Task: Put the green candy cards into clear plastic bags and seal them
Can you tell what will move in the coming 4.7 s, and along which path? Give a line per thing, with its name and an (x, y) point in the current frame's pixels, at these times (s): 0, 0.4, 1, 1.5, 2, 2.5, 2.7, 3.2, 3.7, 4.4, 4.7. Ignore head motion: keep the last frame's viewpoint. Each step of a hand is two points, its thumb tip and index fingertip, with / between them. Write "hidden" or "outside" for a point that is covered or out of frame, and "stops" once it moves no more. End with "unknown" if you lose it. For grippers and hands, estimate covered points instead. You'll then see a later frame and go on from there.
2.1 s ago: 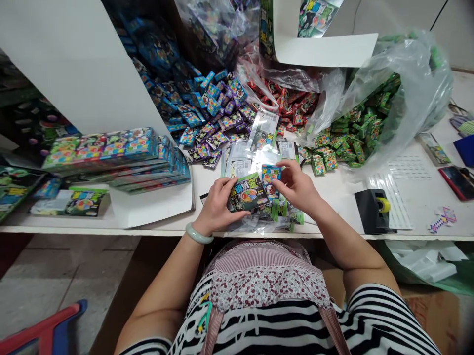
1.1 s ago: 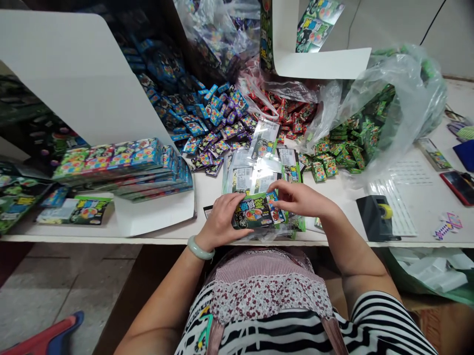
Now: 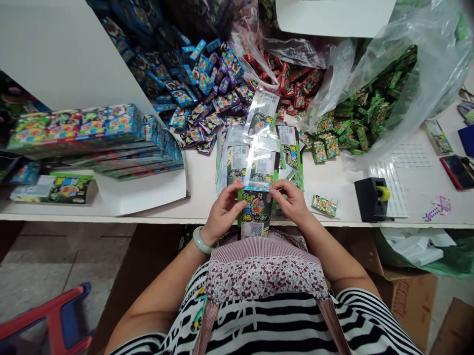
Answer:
blue candy card pack: (256, 188) (253, 191) (249, 195) (246, 194) (259, 184) hidden hidden hidden hidden hidden hidden
clear bag with black printed insert: (256, 212) (252, 214) (251, 216) (247, 214) (254, 208) (251, 201) (256, 220) stops
left hand: (245, 200)/(243, 186) (244, 194)/(243, 191) (243, 198)/(243, 198) (239, 199)/(238, 194) (249, 186)/(248, 181) (254, 173)/(251, 169) (293, 185)/(291, 183) (319, 211)/(329, 205) (326, 202)/(324, 200) (314, 187)/(315, 182) (312, 186)/(315, 182)
right hand: (267, 192)/(269, 193) (262, 196)/(266, 193) (261, 193)/(264, 196) (254, 200)/(254, 200) (270, 192)/(264, 185) (344, 199)/(343, 191) (338, 200)/(340, 194) (340, 201)/(344, 193) (342, 194)/(342, 193) (341, 198)/(342, 193) (337, 197)/(338, 192)

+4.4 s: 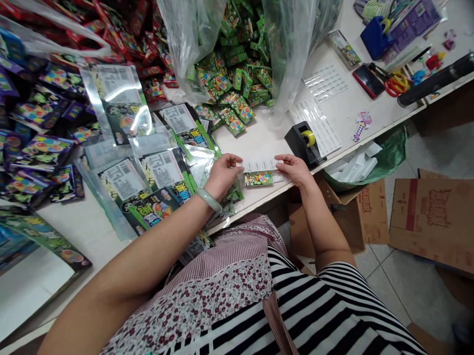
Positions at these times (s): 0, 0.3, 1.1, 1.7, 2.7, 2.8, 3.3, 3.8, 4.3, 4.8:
white strip of small stickers: (259, 165) (259, 164) (262, 160) (263, 157) (259, 157) (259, 158) (257, 159) (252, 156) stops
left hand: (243, 168)/(241, 162) (241, 168)/(244, 161) (248, 160)/(248, 158) (251, 158)/(249, 159) (250, 161)/(247, 161) (249, 161)/(247, 162) (250, 158)/(245, 162) stops
right hand: (275, 166)/(275, 159) (273, 165)/(274, 158) (272, 158)/(277, 158) (273, 155)/(275, 155) (268, 158)/(272, 160) (267, 160)/(269, 159) (262, 161)/(262, 160) (258, 158)/(260, 159) (254, 157)/(254, 155) (255, 156)/(256, 155)

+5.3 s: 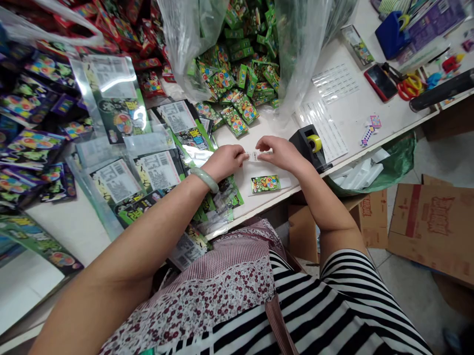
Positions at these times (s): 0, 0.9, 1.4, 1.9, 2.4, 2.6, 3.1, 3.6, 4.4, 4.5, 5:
clear bag with black printed insert: (187, 248) (187, 248) (187, 248) (187, 248) (176, 232) (172, 239) (170, 245) (169, 244) hidden hidden outside
clear bag with black and green printed insert: (113, 98) (113, 98) (113, 98) (113, 98) (113, 98) (113, 98) (113, 98) (113, 98) (128, 103) (137, 101) (118, 85)
white strip of small stickers: (253, 157) (261, 156) (265, 158) (266, 177) stops
left hand: (248, 156)/(244, 164) (242, 158)/(241, 160) (242, 160)/(241, 162) (145, 180)/(142, 163) (145, 210)/(142, 196) (143, 217)/(139, 213) (121, 238)/(117, 231) (132, 229)/(117, 229) unknown
right hand: (259, 157)/(257, 151) (280, 154)/(280, 152) (295, 150)/(294, 149) (284, 143)/(282, 146) (152, 214)/(164, 208) (139, 212)/(150, 208) (112, 229)/(128, 223) (107, 227)/(126, 223) (140, 116)/(142, 100) (143, 101)/(149, 81) (108, 66)/(129, 76)

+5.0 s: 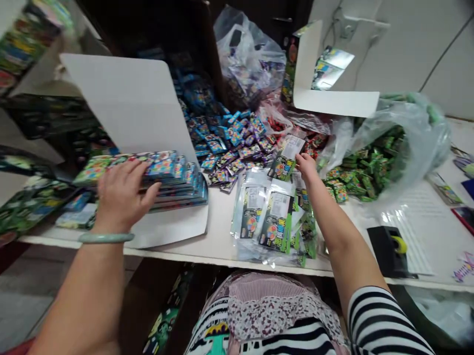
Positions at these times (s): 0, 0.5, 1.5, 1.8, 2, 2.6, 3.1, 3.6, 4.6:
clear bag with black and green printed insert: (287, 158) (274, 191) (266, 199) (270, 203) (275, 223) (280, 247) (283, 264) (285, 262) (282, 267)
left hand: (158, 184)/(151, 163) (261, 190)/(261, 184) (253, 204)/(257, 196) (266, 209)/(264, 204) (273, 221)/(272, 212) (272, 227)/(266, 206) (273, 228)/(271, 229) (280, 229)/(275, 227) (282, 239)/(279, 236)
right hand: (294, 153)/(298, 158) (287, 178)/(289, 184) (280, 195)/(276, 192) (276, 218)/(277, 212) (288, 220)/(292, 221) (289, 255)/(288, 238) (298, 240)/(298, 233) (297, 236)/(305, 235) (294, 239)/(294, 236)

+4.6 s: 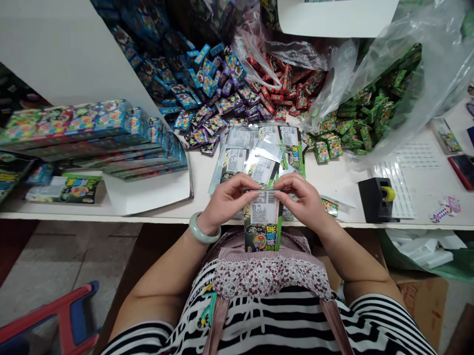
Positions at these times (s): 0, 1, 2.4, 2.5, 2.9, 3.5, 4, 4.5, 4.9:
clear bag with black and green printed insert: (263, 220) (267, 214) (274, 217) (268, 217) (263, 217) (266, 216) (254, 179) (242, 174) (251, 176)
green candy card pack: hidden hidden hidden hidden hidden (347, 144) (337, 146) (308, 159) (296, 166)
left hand: (261, 193)/(258, 191) (260, 186)/(259, 180) (266, 187)/(263, 187) (263, 187)/(261, 188) (259, 184)/(258, 188) (263, 193)/(267, 184) (233, 165)/(226, 158) (227, 184)/(213, 166) (252, 192)/(254, 162)
right hand: (275, 193)/(276, 190) (345, 200)/(342, 199) (286, 182)/(289, 187) (269, 181)/(274, 185) (260, 182)/(268, 187) (272, 182)/(270, 183) (332, 150)/(340, 148) (311, 163)/(306, 157) (297, 173)/(293, 157)

